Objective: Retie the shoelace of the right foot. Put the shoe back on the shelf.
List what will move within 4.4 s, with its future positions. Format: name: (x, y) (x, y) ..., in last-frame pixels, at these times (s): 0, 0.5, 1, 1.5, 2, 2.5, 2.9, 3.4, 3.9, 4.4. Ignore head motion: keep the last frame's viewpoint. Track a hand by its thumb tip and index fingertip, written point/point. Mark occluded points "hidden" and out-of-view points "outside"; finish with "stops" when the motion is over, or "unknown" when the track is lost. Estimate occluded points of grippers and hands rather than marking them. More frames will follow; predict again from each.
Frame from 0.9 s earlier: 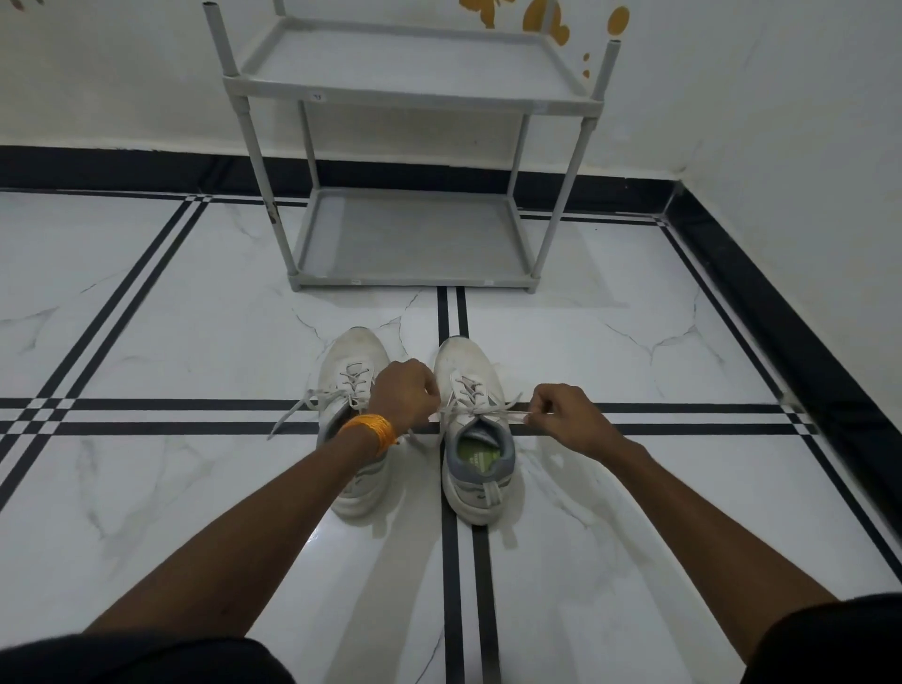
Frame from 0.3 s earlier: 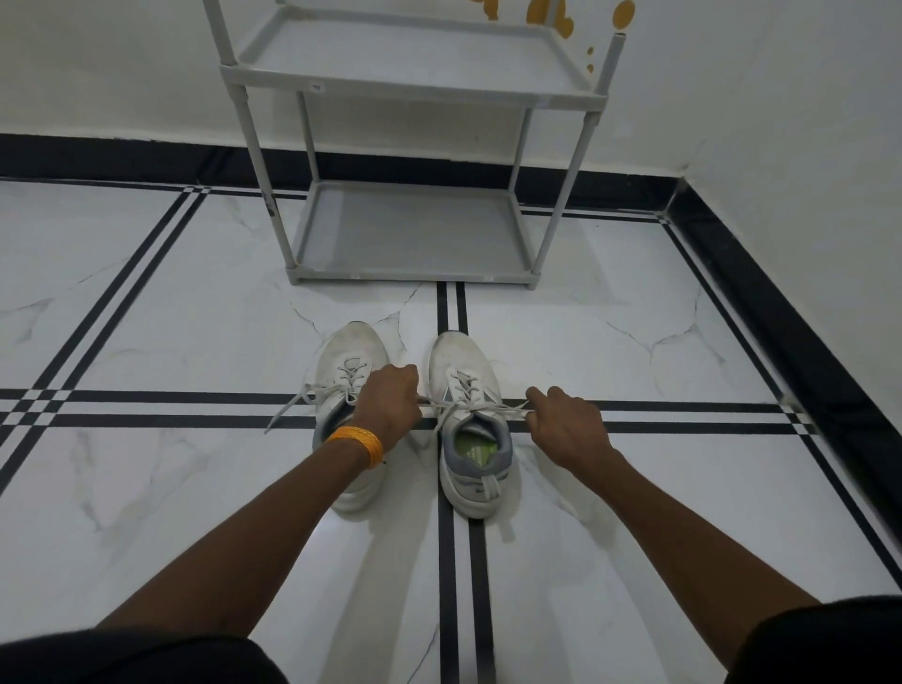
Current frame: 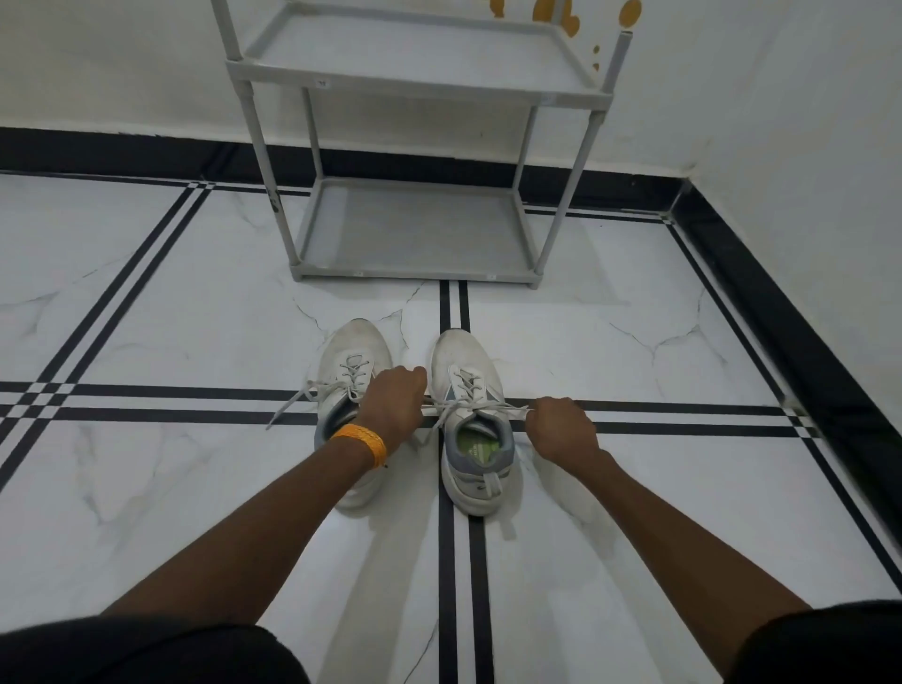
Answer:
white sneaker: (350, 408) (350, 408) (350, 408) (350, 408) (350, 408) (350, 408) (356, 413) (366, 398) (366, 245) outside
white sneaker: (472, 420) (473, 419) (473, 420) (475, 420) (474, 421) (475, 422) (470, 421) (433, 397) (452, 262) outside
left hand: (408, 398)/(411, 387) (406, 388)/(402, 382) (418, 400)/(416, 394) (457, 398)/(452, 395) (460, 391)/(444, 412) (455, 398)/(440, 412) (351, 377)/(315, 363) (346, 402)/(336, 389) (344, 255)/(330, 231) outside
right hand: (538, 411)/(539, 427) (566, 416)/(552, 403) (527, 416)/(535, 412) (489, 416)/(492, 409) (486, 398)/(494, 408) (489, 399)/(495, 409) (481, 421)/(489, 409) (448, 398)/(456, 396) (484, 271)/(484, 254) outside

